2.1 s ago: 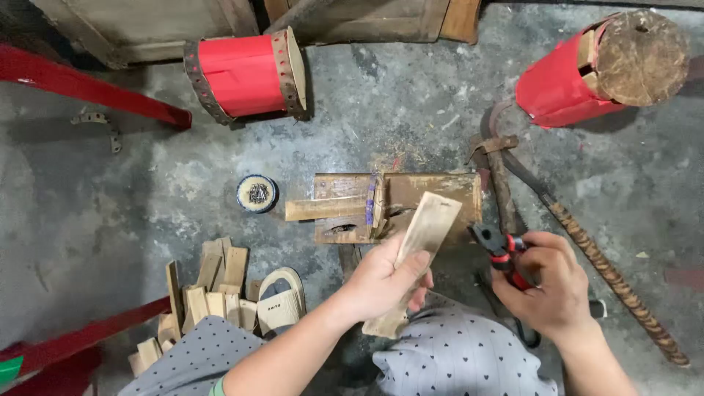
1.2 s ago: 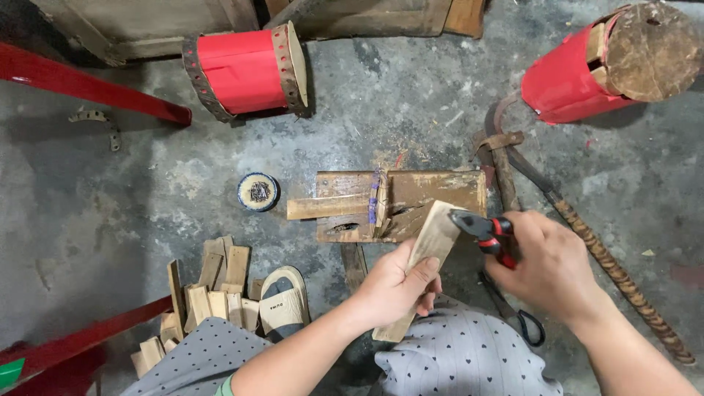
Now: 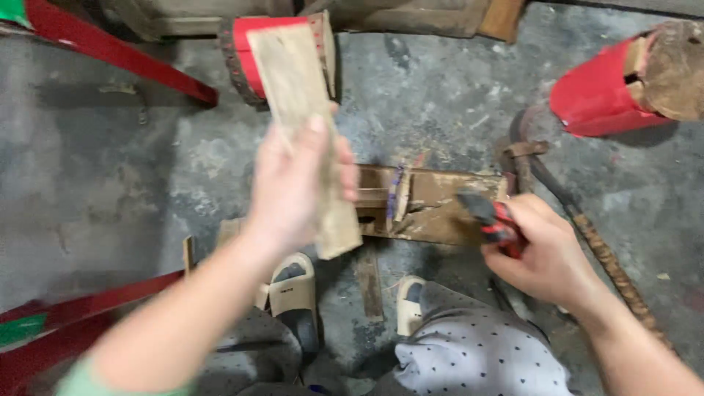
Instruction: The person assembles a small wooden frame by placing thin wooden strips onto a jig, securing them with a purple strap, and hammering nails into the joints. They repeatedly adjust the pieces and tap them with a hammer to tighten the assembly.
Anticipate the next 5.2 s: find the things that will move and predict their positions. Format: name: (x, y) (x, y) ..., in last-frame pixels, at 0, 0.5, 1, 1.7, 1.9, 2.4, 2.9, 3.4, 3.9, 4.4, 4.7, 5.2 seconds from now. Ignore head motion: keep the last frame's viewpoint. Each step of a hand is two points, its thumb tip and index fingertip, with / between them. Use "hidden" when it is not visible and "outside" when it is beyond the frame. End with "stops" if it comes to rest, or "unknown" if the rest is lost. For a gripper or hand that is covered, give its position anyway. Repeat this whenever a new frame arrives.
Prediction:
pale wooden slat: (306, 141) (170, 200) (202, 196) (369, 235) (382, 237) (399, 241) (390, 231) (392, 218) (398, 215) (399, 212) (394, 219) (392, 220)
purple-wrapped bamboo hoop with attached slat: (396, 196) (396, 196) (396, 196) (396, 196) (396, 196) (397, 191) (415, 184) (417, 192) (427, 181) (438, 186) (431, 201) (434, 197)
red-handled pliers: (494, 222) (270, 171) (278, 160) (482, 216) (478, 209) (487, 219) stops
left hand: (320, 118)/(336, 106) (182, 176)/(189, 165) (202, 171)/(225, 172) (364, 240)/(357, 236) (377, 238)/(375, 230) (365, 224)/(358, 201) (367, 218)/(362, 192) (364, 221)/(363, 196) (375, 216)/(373, 193) (373, 203)/(379, 188) (373, 212)/(372, 197) (380, 199)/(380, 193)
right hand: (493, 246)/(493, 232) (296, 179)/(292, 171) (296, 165)/(294, 164) (476, 240)/(490, 232) (467, 231)/(479, 223) (430, 231)/(428, 231) (419, 216)/(414, 227) (426, 230)/(434, 213) (428, 215)/(429, 207) (431, 219)/(436, 194) (428, 226)/(430, 218) (428, 229)/(429, 215)

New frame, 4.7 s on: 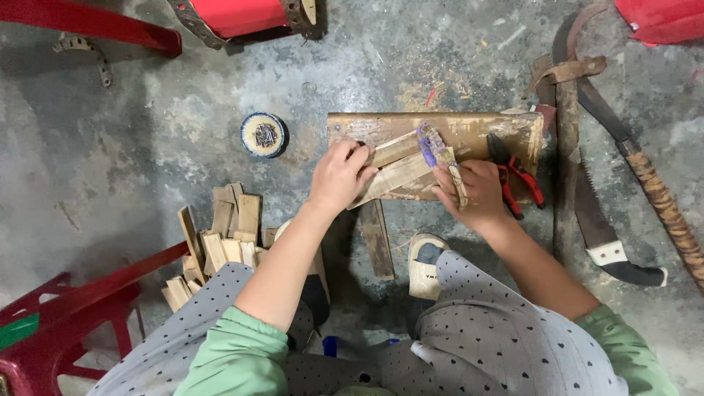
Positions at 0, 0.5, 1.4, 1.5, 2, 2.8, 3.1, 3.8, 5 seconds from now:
purple-wrapped bamboo hoop with attached slat: (438, 156) (443, 149) (441, 147) (443, 149) (445, 148) (441, 146) (441, 141) (437, 140) (440, 149)
left hand: (372, 169)/(369, 151) (379, 153)/(380, 145) (373, 160)/(373, 155) (387, 163)/(391, 153) (414, 182)/(413, 165) (413, 179)/(412, 164) (414, 179)/(413, 163) (417, 177)/(413, 162) (447, 187)/(440, 162)
right hand: (437, 183)/(440, 173) (439, 184)/(440, 166) (441, 175)/(443, 165) (438, 176)/(443, 168) (443, 182)/(439, 164) (439, 177)/(441, 161) (438, 177)/(438, 160) (443, 168)/(438, 152) (436, 174)/(446, 165)

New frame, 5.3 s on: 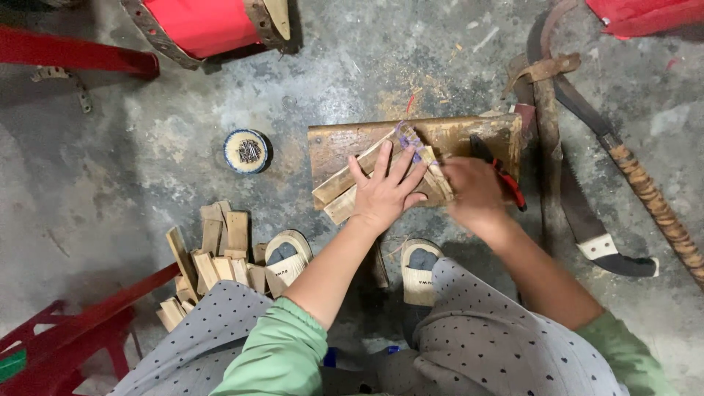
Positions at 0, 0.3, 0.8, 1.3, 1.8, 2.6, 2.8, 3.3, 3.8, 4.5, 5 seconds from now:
pale wooden slat: (376, 187) (376, 187) (375, 187) (374, 191) (371, 186) (373, 177) (373, 175) (371, 187) (375, 180) (371, 172) (371, 173)
left hand: (429, 196)/(425, 164) (425, 193)/(425, 163) (423, 191)/(424, 166) (403, 188)/(410, 171) (396, 192)/(400, 170) (396, 178)/(401, 170) (408, 182)/(404, 172) (413, 172)/(408, 160) (395, 174)/(400, 163) (394, 177)/(404, 169) (396, 174)/(416, 169)
right hand: (443, 196)/(436, 180) (545, 148)/(567, 144) (495, 150)/(475, 143) (451, 203)/(434, 174) (425, 195)/(421, 187) (417, 198)/(417, 181) stops

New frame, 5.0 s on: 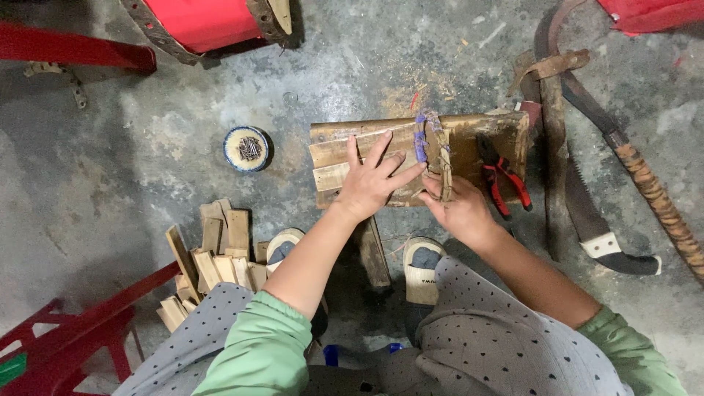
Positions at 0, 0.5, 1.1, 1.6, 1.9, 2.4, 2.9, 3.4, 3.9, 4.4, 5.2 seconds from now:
claw hammer: (553, 134) (553, 134) (553, 134) (552, 129) (568, 119) (522, 190) (493, 187) (489, 184) (571, 171) (569, 179) (570, 194)
left hand: (399, 172)/(420, 168) (402, 171)/(426, 167) (401, 171)/(430, 167) (383, 174)/(428, 169) (384, 180)/(427, 170) (389, 182)/(428, 170) (405, 176)/(424, 169) (407, 176)/(428, 169) (383, 179)/(429, 168) (385, 179)/(428, 169) (401, 177)/(427, 170)
right hand: (421, 193)/(419, 180) (423, 195)/(422, 179) (450, 209)/(448, 184) (544, 154)/(568, 139) (569, 146)/(589, 132) (516, 223)/(529, 210) (485, 212)/(502, 182) (489, 210)/(508, 178) (547, 196)/(566, 191) (557, 204)/(584, 196) (502, 191)/(525, 181)

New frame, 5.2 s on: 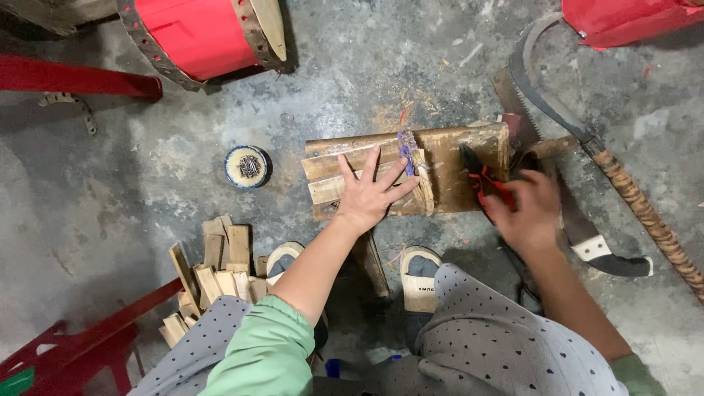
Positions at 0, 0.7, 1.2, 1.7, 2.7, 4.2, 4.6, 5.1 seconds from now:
red-handled pliers: (483, 179) (478, 109) stops
left hand: (392, 188)/(416, 180) (394, 187)/(418, 180) (393, 189)/(418, 179) (386, 189)/(383, 172) (388, 184)/(382, 173) (413, 179)/(411, 165) (385, 189)/(379, 174) (403, 157)/(395, 152)
right hand: (489, 198)/(509, 187) (479, 129)/(495, 120) (411, 224)/(423, 205) (420, 204)/(420, 203) (416, 207)/(413, 202) stops

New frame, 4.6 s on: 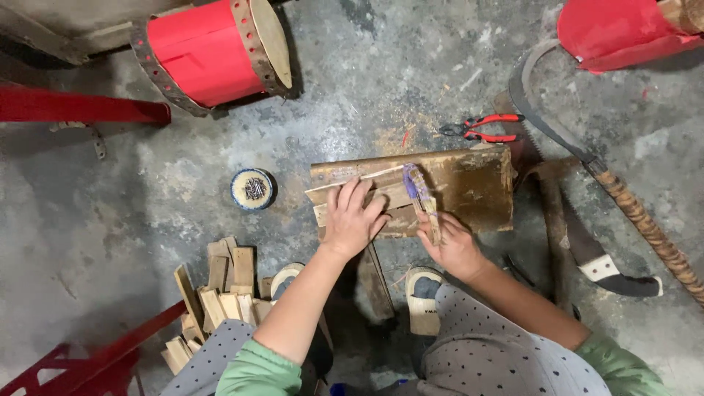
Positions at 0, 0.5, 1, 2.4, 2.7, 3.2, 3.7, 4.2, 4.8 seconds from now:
pale wooden slat: (374, 204) (379, 204) (384, 206) (394, 234) stops
purple-wrapped bamboo hoop with attached slat: (419, 196) (420, 197) (414, 198) (400, 188) (402, 186) (404, 187) stops
claw hammer: (553, 220) (553, 220) (553, 220) (553, 220) (553, 220) (553, 220) (553, 220) (553, 220) (550, 201)
left hand: (389, 213)/(383, 198) (406, 181)/(398, 176) (375, 217)/(366, 187) (379, 191)/(381, 177) (379, 193)/(381, 179) (380, 191)/(383, 177) (387, 190)/(386, 175) (391, 172)/(394, 173) (391, 173)/(395, 179)
right hand: (418, 230)/(418, 225) (419, 229)/(418, 225) (431, 233)/(432, 228) (407, 252)/(390, 249) (396, 242)/(408, 209) (397, 237)/(407, 217) (430, 195)/(429, 189) (430, 193)/(429, 190) (540, 199)/(565, 193)

